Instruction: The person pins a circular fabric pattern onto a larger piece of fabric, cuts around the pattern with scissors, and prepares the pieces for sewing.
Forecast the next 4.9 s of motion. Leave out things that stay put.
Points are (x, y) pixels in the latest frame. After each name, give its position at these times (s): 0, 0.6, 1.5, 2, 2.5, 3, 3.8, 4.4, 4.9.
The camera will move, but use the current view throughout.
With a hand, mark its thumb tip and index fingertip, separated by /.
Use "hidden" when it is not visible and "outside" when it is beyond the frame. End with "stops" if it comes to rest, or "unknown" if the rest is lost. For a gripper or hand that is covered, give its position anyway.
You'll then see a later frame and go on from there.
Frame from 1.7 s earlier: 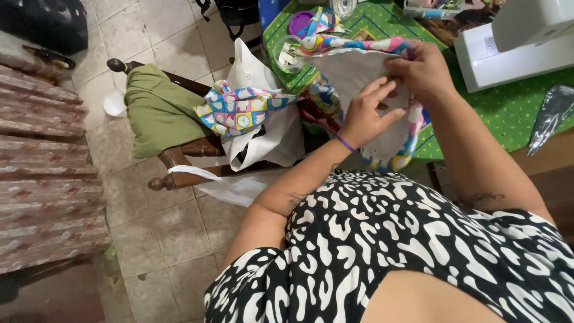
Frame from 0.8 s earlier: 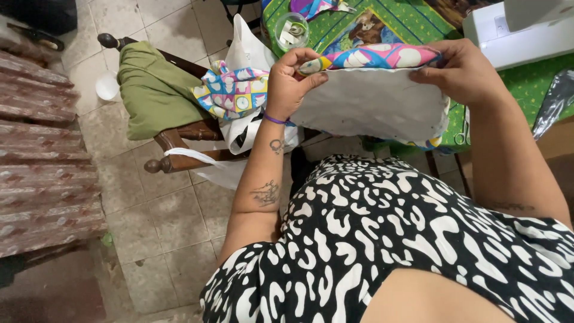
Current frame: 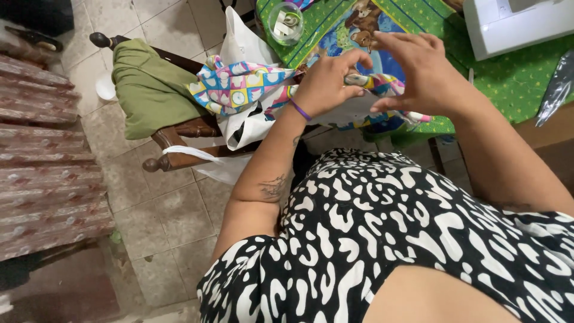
colorful patterned fabric with pinned white circle: (363, 103) (362, 101) (371, 84) (342, 93) (410, 56) (459, 19) (423, 9) (371, 25) (374, 17)
left hand: (364, 95)/(366, 69) (321, 120)/(318, 61) (301, 73)/(291, 78) (328, 35)/(329, 37) (383, 15)/(383, 17) outside outside (311, 67)/(307, 54) (301, 38)/(263, 13)
right hand: (375, 113)/(376, 34) (377, 90)/(418, 83) (440, 69)/(454, 69) (424, 112)/(441, 95) (447, 121)/(455, 118) (455, 111)/(458, 113) (445, 93)/(468, 99) (445, 107)/(450, 106) (456, 95)/(457, 93)

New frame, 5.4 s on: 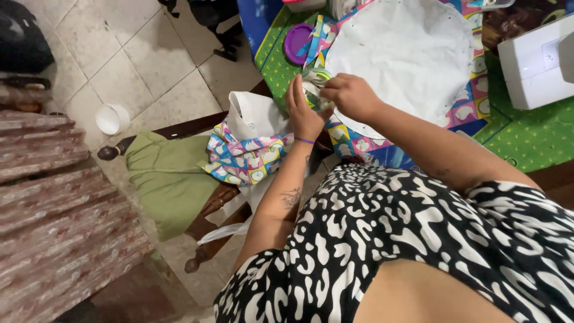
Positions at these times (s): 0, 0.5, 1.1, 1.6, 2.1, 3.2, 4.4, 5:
silver metal scissors: (490, 146) (490, 146) (490, 146) (490, 146) (490, 146) (490, 146) (490, 146) (497, 135)
wooden chair with dark cloth on its back: (556, 184) (556, 184) outside outside outside (543, 216) (569, 160) hidden
small clear round plastic container: (315, 88) (295, 86) (284, 73) stops
left hand: (340, 104)/(299, 75) (316, 99)/(278, 76) (387, 107)/(368, 89) (476, 147)/(487, 136) (477, 148)/(482, 145) (415, 145)/(421, 128) (455, 145)/(460, 143) (452, 143)/(459, 137)
right hand: (325, 94)/(322, 95) (375, 109)/(370, 110) (561, 225)/(549, 219) outside outside (528, 274)/(533, 276) outside outside

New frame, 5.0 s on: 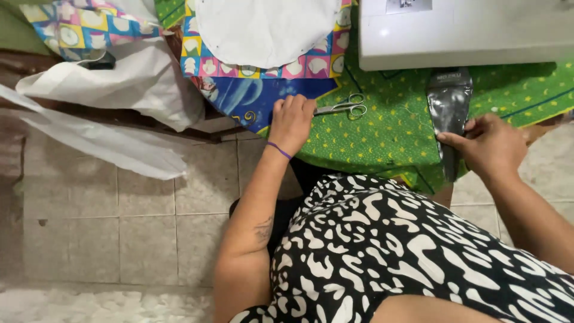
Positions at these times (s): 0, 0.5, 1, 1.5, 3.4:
colorful patterned fabric with pinned white circle: (266, 27) (266, 27) (266, 27) (266, 27) (276, 7)
silver metal scissors: (339, 108) (331, 114) (327, 115) (440, 105) hidden
black plastic scissors sleeve: (449, 115) (450, 125) (440, 132) (527, 117) hidden
left hand: (303, 114)/(310, 109) (299, 121)/(306, 113) (296, 123)/(303, 115) (410, 133)/(414, 133) (309, 58)/(308, 59)
right hand: (436, 133)/(467, 136) (452, 134)/(465, 142) (452, 141)/(469, 123) (518, 149)/(518, 142) outside

